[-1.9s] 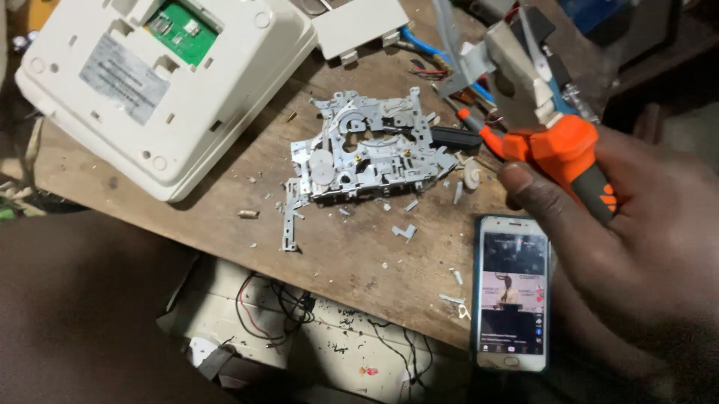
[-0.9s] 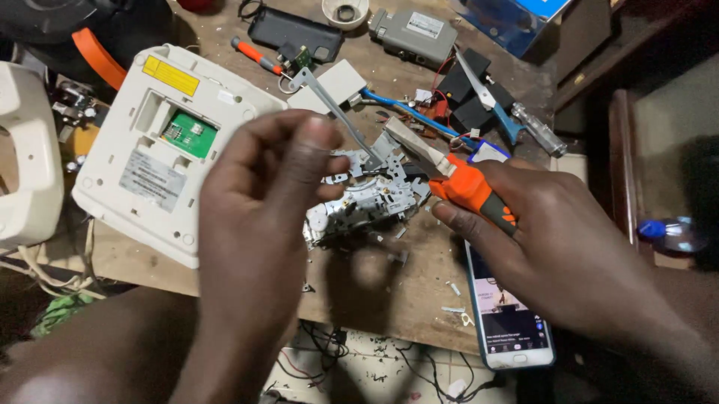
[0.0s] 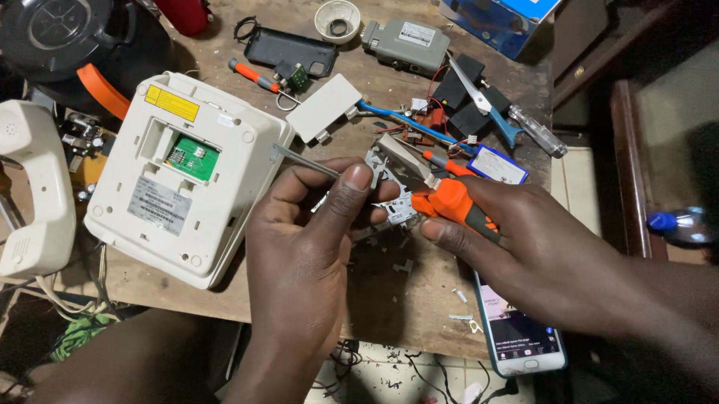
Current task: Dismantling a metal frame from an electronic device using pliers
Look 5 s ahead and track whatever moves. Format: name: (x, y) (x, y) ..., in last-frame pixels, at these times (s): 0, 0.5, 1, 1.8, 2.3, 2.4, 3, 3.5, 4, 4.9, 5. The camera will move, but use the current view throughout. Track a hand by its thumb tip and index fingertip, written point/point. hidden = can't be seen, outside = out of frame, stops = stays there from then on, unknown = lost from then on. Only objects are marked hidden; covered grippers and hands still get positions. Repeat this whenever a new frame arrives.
orange-handled pliers: (443, 199) (437, 210) (434, 216) (421, 221) (423, 211) (423, 210) (442, 204) (423, 238) (430, 244) (426, 227) (428, 226)
thin metal lever bracket: (329, 173) (323, 168) (320, 167) (301, 171) (302, 182) (302, 181) (290, 172) (287, 164) (284, 173) (299, 170) (295, 176)
left hand: (361, 172)/(357, 167) (355, 170)/(347, 164) (356, 171)/(345, 166) (340, 172)/(332, 171) (339, 174)/(336, 174) (341, 174)/(336, 174) (336, 168)/(331, 163) (333, 169)/(328, 155) (334, 161)/(343, 167) (324, 163)/(327, 117) (325, 165)/(328, 117)
right hand: (427, 225)/(422, 226) (423, 239)/(429, 256) (421, 246)/(435, 264) (399, 245)/(425, 270) (401, 232)/(419, 225) (408, 230)/(417, 216) (420, 230)/(401, 208) (422, 271)/(383, 294) (431, 280)/(413, 323) (389, 250)/(402, 248) (388, 244)/(410, 248)

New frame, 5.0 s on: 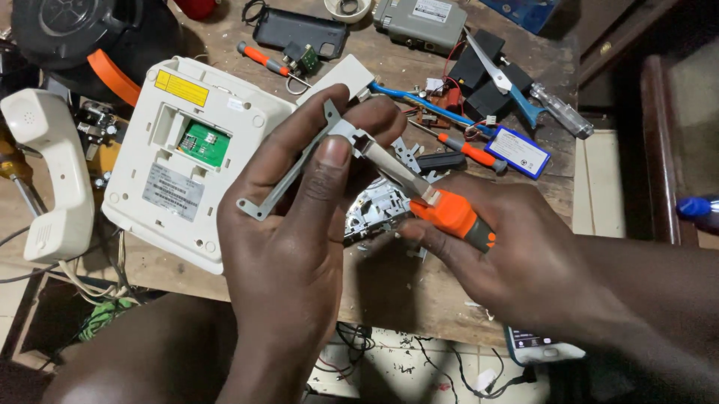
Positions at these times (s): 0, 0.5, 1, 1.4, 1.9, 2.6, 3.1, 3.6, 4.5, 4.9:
orange-handled pliers: (446, 211) (438, 215) (431, 218) (439, 210) (462, 183) (455, 188) (447, 199) (446, 197) (441, 200) (440, 199)
thin metal lever bracket: (307, 157) (292, 162) (299, 162) (325, 166) (352, 147) (359, 141) (352, 152) (348, 145) (365, 159) (376, 172)
left hand: (338, 144)/(341, 94) (322, 145)/(330, 98) (322, 147)/(321, 97) (345, 152)/(351, 95) (382, 168)/(363, 82) (358, 152)/(372, 134) (347, 160)/(360, 151) (319, 142)/(345, 128) (350, 165)/(349, 167) (357, 162)/(365, 175)
right hand: (404, 230)/(426, 234) (405, 238)/(418, 242) (406, 246)/(391, 237) (415, 236)/(395, 219) (438, 209)/(416, 173) (433, 220)/(425, 171) (423, 219)/(428, 195) (423, 223)/(423, 172) (417, 225)/(411, 217) (418, 223)/(413, 205)

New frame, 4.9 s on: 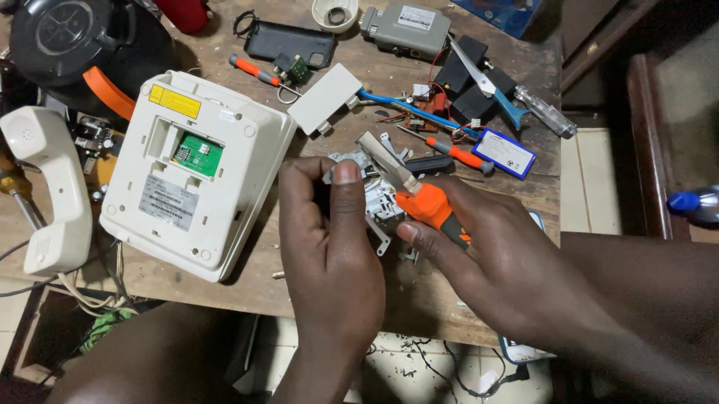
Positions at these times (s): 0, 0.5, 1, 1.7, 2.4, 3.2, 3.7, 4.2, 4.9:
orange-handled pliers: (425, 203) (415, 214) (409, 221) (408, 205) (416, 203) (414, 202) (417, 205) (414, 204) (413, 210)
thin metal lever bracket: (359, 180) (372, 217) (377, 221) (360, 210) (356, 202) (364, 210) (361, 215) (358, 216) (358, 207)
left hand: (340, 171)/(349, 183) (344, 170)/(354, 202) (344, 180)/(354, 204) (334, 156)/(356, 184) (328, 146)/(350, 181) (335, 154)/(361, 178) (332, 150)/(360, 177) (330, 151)/(354, 179) (335, 152)/(357, 189)
right hand: (403, 227)/(399, 210) (403, 241)/(398, 233) (393, 251)/(399, 261) (384, 235)/(396, 242) (398, 228)/(403, 230) (397, 228)/(387, 198) (393, 229)/(387, 209) (394, 232)/(389, 225) (394, 240)/(404, 262)

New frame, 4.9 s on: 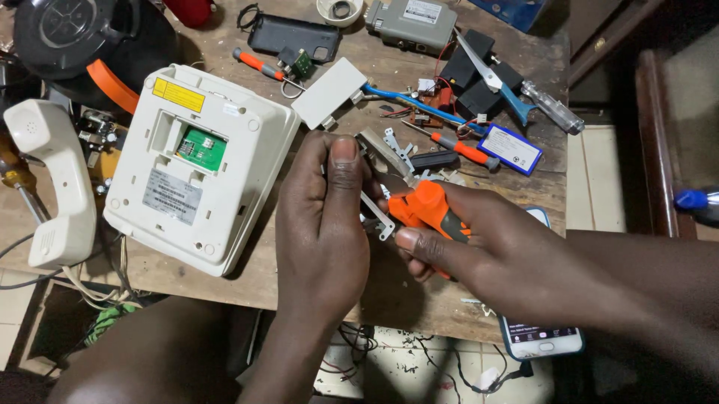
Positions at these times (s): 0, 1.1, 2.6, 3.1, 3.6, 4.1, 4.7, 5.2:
orange-handled pliers: (420, 204) (422, 200) (433, 187) (451, 170) (440, 185) (431, 193) (419, 197) (420, 192)
thin metal lever bracket: (366, 200) (372, 200) (326, 148) (334, 131) (347, 135) (347, 160) (342, 159) (351, 195)
left hand: (344, 143)/(365, 182) (349, 149)/(371, 175) (326, 152)/(340, 129) (321, 139)/(323, 120) (335, 149)/(347, 116) (332, 143)/(354, 132) (325, 142)/(323, 139) (339, 143)/(337, 137)
right hand: (401, 234)/(410, 256) (410, 229)/(397, 214) (418, 212)/(413, 194) (437, 197)/(458, 215) (431, 211)/(444, 224) (423, 222)/(437, 220) (412, 224)/(398, 231) (412, 219)/(408, 231)

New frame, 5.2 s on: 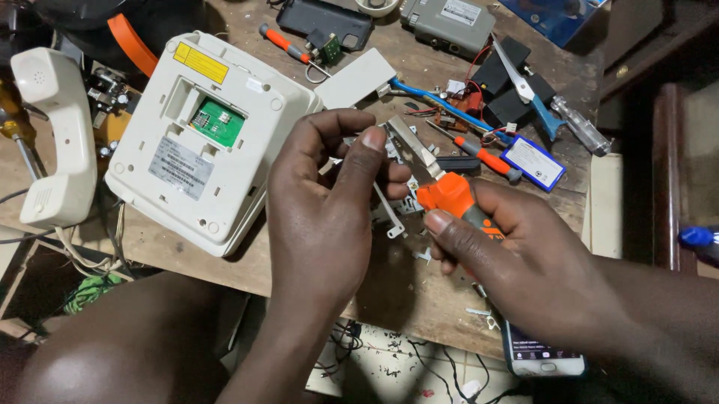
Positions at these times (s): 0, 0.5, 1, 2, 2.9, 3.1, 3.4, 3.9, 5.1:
orange-handled pliers: (446, 194) (439, 198) (462, 190) (464, 194) (461, 199) (474, 199) (489, 205) (472, 193) (473, 190)
thin metal lever bracket: (377, 187) (385, 202) (386, 178) (384, 197) (383, 155) (382, 146) (384, 151) (385, 145) (361, 193)
left hand: (374, 131)/(371, 124) (373, 145)/(379, 160) (374, 135)/(392, 149) (380, 139)/(392, 148) (378, 146)/(381, 160) (380, 140)/(382, 178) (378, 136)/(378, 166) (387, 144)/(386, 157) (365, 135)/(382, 146)
right hand: (434, 220)/(427, 232) (425, 223)/(446, 212) (440, 212)/(435, 202) (449, 218)/(471, 215) (463, 236)/(479, 216) (457, 226)/(497, 240) (475, 231)/(466, 265) (470, 226)/(488, 211) (457, 216)/(483, 219)

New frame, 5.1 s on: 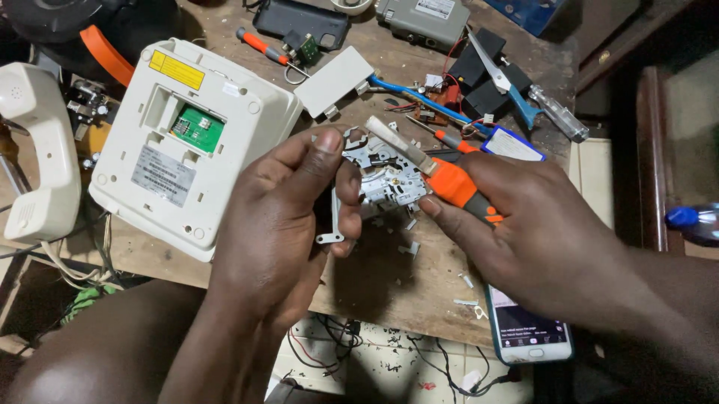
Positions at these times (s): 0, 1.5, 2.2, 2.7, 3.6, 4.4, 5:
orange-handled pliers: (448, 183) (449, 168) (435, 191) (435, 186) (437, 188) stops
thin metal lever bracket: (335, 191) (325, 182) (340, 171) (342, 181) (341, 185) (348, 190) (347, 193)
left hand: (333, 134)/(354, 144) (324, 126)/(331, 140) (331, 127)/(340, 126) (339, 133)/(348, 128) (339, 138)/(346, 139) (346, 143)/(360, 145) (348, 142)/(357, 148)
right hand: (434, 209)/(459, 210) (441, 197)/(477, 198) (428, 211)/(406, 227) (425, 209)/(449, 232) (425, 214)/(433, 229) (427, 217)/(445, 217) (432, 218)/(446, 209)

